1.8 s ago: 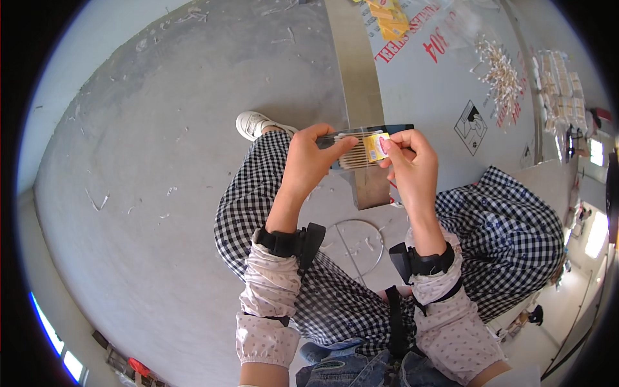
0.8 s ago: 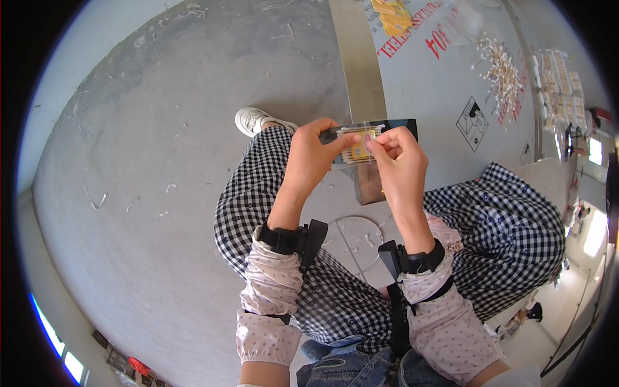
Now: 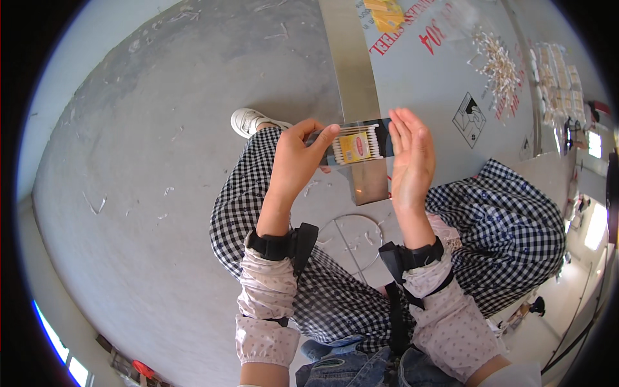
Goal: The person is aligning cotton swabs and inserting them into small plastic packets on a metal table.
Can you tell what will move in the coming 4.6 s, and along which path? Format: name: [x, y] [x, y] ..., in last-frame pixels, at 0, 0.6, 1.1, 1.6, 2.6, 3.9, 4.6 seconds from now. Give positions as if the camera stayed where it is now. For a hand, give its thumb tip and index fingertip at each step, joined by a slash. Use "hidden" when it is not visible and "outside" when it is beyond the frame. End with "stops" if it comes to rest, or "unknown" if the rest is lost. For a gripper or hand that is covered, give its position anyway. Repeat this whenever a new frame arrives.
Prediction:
yellow paper label: [354, 147] [353, 147] [336, 147] [336, 147] hidden hidden hidden
clear packet of cotton swabs: [350, 145] [350, 145] [332, 146] stops
pile of cotton swabs: [499, 70] [499, 70] [499, 70] [506, 69] [486, 66] stops
left hand: [339, 125]/[332, 139] [336, 126]/[329, 140] [293, 123]/[284, 111] [484, 100]/[499, 80] [430, 132]/[438, 100] [439, 122]/[445, 113] [451, 136]/[457, 126]
right hand: [426, 129]/[404, 111] [421, 129]/[392, 105] [598, 263]/[607, 244] [493, 124]/[508, 105] [463, 138]/[461, 121] [486, 111]/[494, 107] [475, 131]/[481, 122]

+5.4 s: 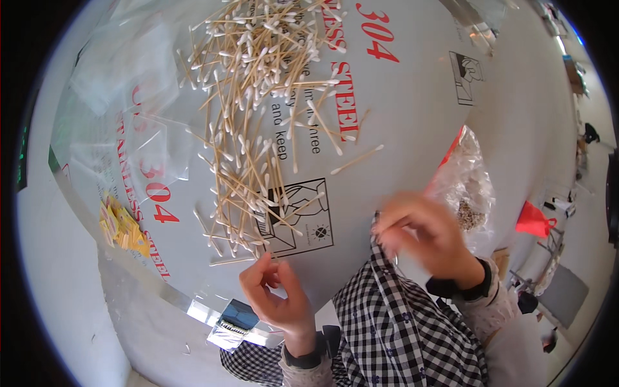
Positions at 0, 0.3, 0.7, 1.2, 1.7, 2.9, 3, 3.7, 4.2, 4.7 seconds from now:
red plastic bag: [451, 151] [451, 151] [440, 150] [440, 146] [464, 158] stops
small bunch of cotton swabs: hidden hidden hidden hidden hidden hidden [417, 161] [466, 168] [467, 168] [433, 174]
left hand: [283, 260]/[272, 252] [284, 258]/[276, 250] [272, 259]/[266, 253] [254, 270]/[248, 265] [265, 262]/[260, 258] [285, 256]/[279, 251] [272, 262]/[266, 257] [271, 261]/[265, 255] [288, 264]/[279, 248] [371, 254]/[334, 193]
right hand: [395, 223]/[393, 215] [453, 155]/[449, 148] [428, 170]/[426, 175] [443, 166]/[445, 164] [444, 166]/[451, 151] [413, 149]/[411, 146] [411, 157]/[410, 154] [472, 176]/[472, 168] [477, 177]/[475, 169] [447, 177]/[443, 170]

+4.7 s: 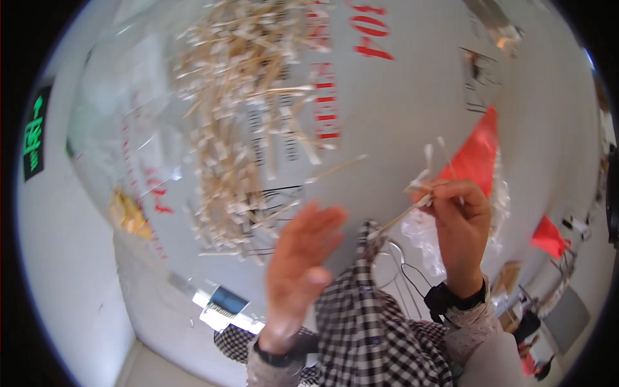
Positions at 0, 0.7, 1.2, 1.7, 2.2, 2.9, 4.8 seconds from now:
small bunch of cotton swabs: [424, 189] [294, 243] [293, 248] [298, 248] [301, 244] [303, 251] [315, 234]
left hand: [331, 270]/[310, 201] [249, 234]/[257, 194] [233, 237]/[263, 194] [251, 243]/[262, 199] [265, 248]/[271, 202] [262, 241]/[276, 201] [263, 239]/[286, 182]
right hand: [440, 193]/[435, 185] [333, 242]/[312, 208] [343, 241]/[317, 206] [343, 242]/[329, 209] [346, 234]/[337, 206] [343, 238]/[336, 222] [358, 225]/[355, 210]

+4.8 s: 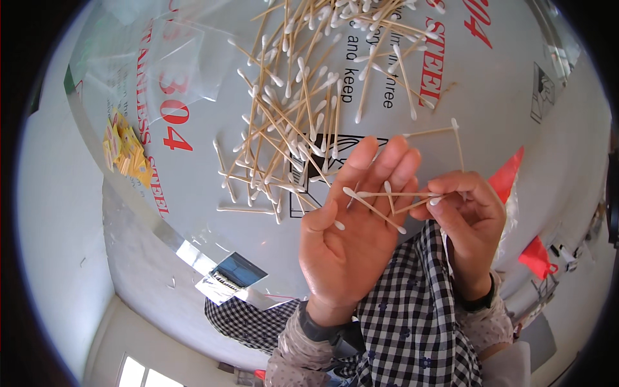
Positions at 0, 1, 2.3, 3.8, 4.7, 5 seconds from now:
small bunch of cotton swabs: [391, 202] [411, 199] [406, 190] [405, 222] [438, 215] [440, 223]
left hand: [325, 199]/[365, 134] [389, 204]/[395, 143] [366, 187]/[364, 145] [350, 208]/[379, 185] [371, 207]/[394, 182] [396, 230]/[411, 200]
right hand: [434, 199]/[434, 183] [449, 196]/[450, 182] [443, 186]/[444, 172] [403, 244]/[417, 221] [422, 227]/[420, 190] [402, 231]/[401, 204]

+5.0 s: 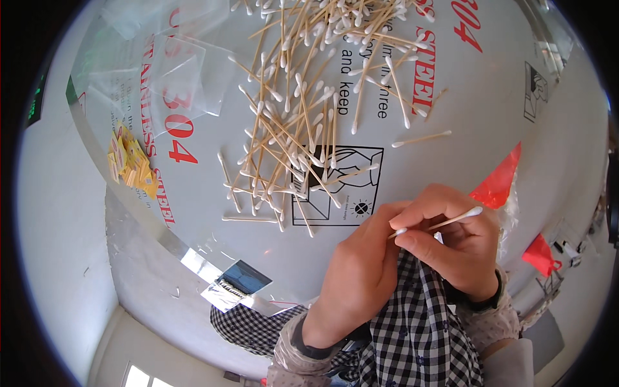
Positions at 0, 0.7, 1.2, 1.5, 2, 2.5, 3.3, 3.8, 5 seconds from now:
small bunch of cotton swabs: [435, 225] [443, 200] [440, 212] [442, 210] [442, 207] [441, 217] [444, 212] hidden hidden
left hand: [394, 234]/[407, 205] [377, 233]/[373, 214] [364, 221]/[366, 211] [366, 225]/[368, 216] [365, 226]/[367, 224] [379, 232]/[374, 222] [377, 231]/[373, 221] [330, 247]/[330, 234] [324, 261]/[322, 243]
right hand: [398, 234]/[396, 209] [456, 191]/[447, 183] [444, 213]/[448, 195] [446, 214]/[452, 194] [440, 212]/[443, 194] [435, 208]/[441, 209] [444, 211]/[440, 199] [527, 201]/[527, 194] [355, 176]/[343, 172]

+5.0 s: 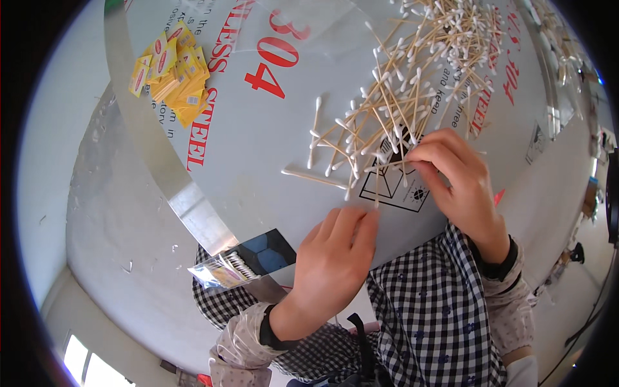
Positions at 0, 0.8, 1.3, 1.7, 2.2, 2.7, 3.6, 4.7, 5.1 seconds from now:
cotton swab: [474, 149] [474, 149] [474, 149] [474, 149] [474, 149] [469, 149] [433, 171] stops
brownish swab stick: [487, 128] [487, 128] [487, 128] [487, 128] [487, 128] [487, 128] [505, 210] hidden hidden
cotton swab: hidden hidden [349, 163] [393, 245] [467, 204] hidden hidden hidden hidden
left hand: [365, 236]/[374, 216] [302, 199]/[307, 179] [301, 197]/[300, 173] [288, 189]/[289, 170] [331, 215]/[343, 201] [340, 206]/[355, 180] [333, 233]/[339, 211] [387, 214]/[364, 167] [382, 211]/[357, 172]
right hand: [419, 162]/[419, 155] [392, 155]/[398, 150] [368, 162]/[367, 155] [411, 218]/[413, 208] [471, 211]/[475, 207] [484, 163]/[492, 155] [512, 212]/[515, 206] [430, 155]/[431, 145] [448, 160]/[451, 153]

